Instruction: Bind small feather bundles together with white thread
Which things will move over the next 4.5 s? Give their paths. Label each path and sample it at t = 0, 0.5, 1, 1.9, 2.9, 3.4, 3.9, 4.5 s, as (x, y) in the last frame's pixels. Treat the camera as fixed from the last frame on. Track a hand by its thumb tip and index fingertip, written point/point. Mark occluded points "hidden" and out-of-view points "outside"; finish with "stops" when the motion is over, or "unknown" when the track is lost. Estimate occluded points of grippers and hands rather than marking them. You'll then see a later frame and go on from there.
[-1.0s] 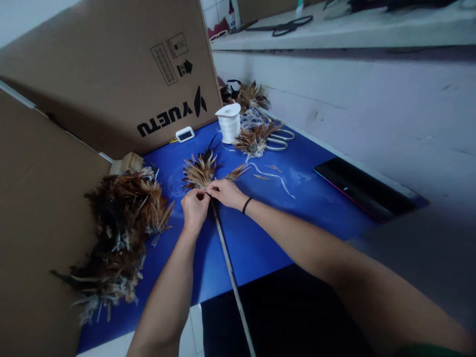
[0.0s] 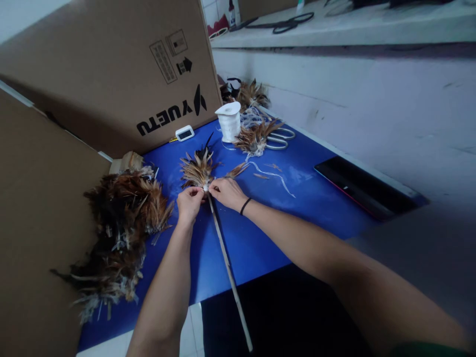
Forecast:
wooden stick with feather head: (216, 224) (217, 223) (216, 223) (216, 224) (217, 226) (217, 229) (203, 229) (181, 233)
left hand: (203, 191)/(203, 190) (205, 189)/(203, 191) (200, 191)/(200, 193) (204, 191)/(203, 192) (200, 195)/(202, 196) (201, 191)/(203, 193) (201, 189)/(202, 198) (181, 195)/(180, 200)
right hand: (212, 188)/(210, 192) (211, 188)/(209, 192) (212, 187)/(210, 191) (212, 188)/(210, 191) (214, 189)/(212, 192) (214, 197)/(216, 198) (204, 209)/(202, 204) (210, 200)/(210, 203)

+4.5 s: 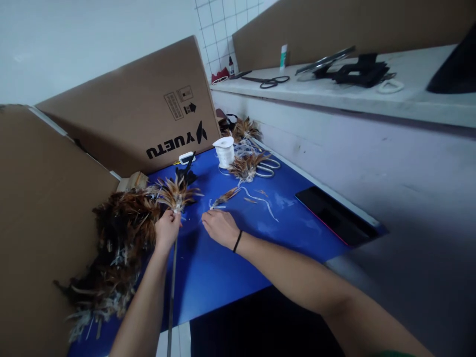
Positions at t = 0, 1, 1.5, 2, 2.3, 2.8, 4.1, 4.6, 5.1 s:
wooden stick with feather head: (176, 250) (176, 230) stops
slim brown feather bundle: (225, 197) (199, 215) (220, 190) (234, 173) (240, 167) hidden hidden hidden hidden
bunch of brown feathers with white ties: (246, 167) (246, 167) (246, 167) (246, 167) (246, 167) (246, 167) (238, 170) (198, 198) (129, 245)
left hand: (179, 214)/(178, 219) (198, 219)/(200, 223) unknown
right hand: (205, 221)/(205, 223) (202, 212)/(202, 212) (210, 203)/(206, 202) (207, 211)/(202, 209) (207, 211)/(201, 209) (211, 204)/(208, 205) (233, 174)/(241, 164) unknown

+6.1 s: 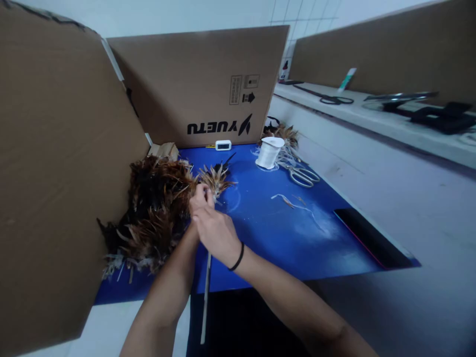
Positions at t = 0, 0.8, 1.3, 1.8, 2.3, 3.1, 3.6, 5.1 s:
wooden stick with feather head: (211, 223) (213, 225) (216, 226) (217, 226) (214, 225) (232, 162) (231, 165) (238, 167)
left hand: (209, 192)/(209, 189) (211, 191)/(213, 200) (213, 189)/(222, 193) (217, 189)/(220, 197) (216, 189)/(219, 195) (223, 194)/(224, 199) (228, 206)/(233, 208) (187, 208)/(184, 213)
right hand: (195, 216)/(191, 219) (210, 213)/(213, 222) (213, 214)/(216, 222) (214, 215)/(217, 222) (213, 224)/(217, 228) (236, 168)/(234, 170) (234, 164)/(232, 165) (232, 209)/(229, 212)

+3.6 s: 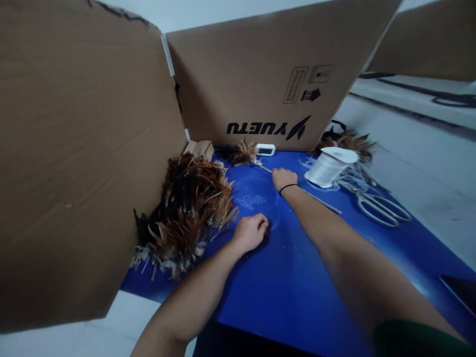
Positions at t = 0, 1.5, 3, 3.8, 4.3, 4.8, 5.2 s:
small brown feather tuft with white thread: hidden hidden (282, 204) (277, 219) (281, 221) (234, 194) (229, 192)
left hand: (265, 224)/(270, 227) (217, 216)/(213, 220) (265, 221)/(258, 226) (257, 217)/(256, 220) (273, 231)/(271, 239) (238, 202)/(239, 205) (222, 196)/(224, 197)
right hand: (278, 173)/(274, 174) (270, 230)/(265, 231) (272, 210)/(270, 219) (268, 223)/(268, 229) (271, 228)/(269, 231) (252, 223)/(250, 219) (232, 229)/(228, 228)

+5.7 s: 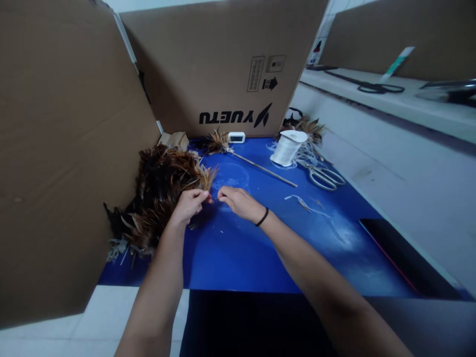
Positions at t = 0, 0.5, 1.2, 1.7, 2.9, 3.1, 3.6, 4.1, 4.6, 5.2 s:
small brown feather tuft with white thread: (207, 183) (211, 185) (214, 185) (198, 177) (217, 187) (217, 186) (214, 183) (227, 186) (233, 185) (233, 188)
left hand: (212, 191)/(212, 198) (216, 194)/(216, 199) (220, 197)/(219, 203) (197, 181)/(199, 185) (221, 199)/(219, 205) (221, 198)/(219, 205) (219, 195)/(219, 203) (217, 198)/(220, 203) (220, 190)/(225, 195) (229, 198)/(224, 208)
right hand: (222, 198)/(219, 200) (222, 196)/(216, 201) (217, 195)/(215, 196) (200, 227)/(197, 222) (220, 193)/(222, 197) (219, 193)/(222, 196) (226, 191)/(226, 195) (219, 193)/(220, 198) (225, 191)/(224, 195) (225, 194)/(225, 202)

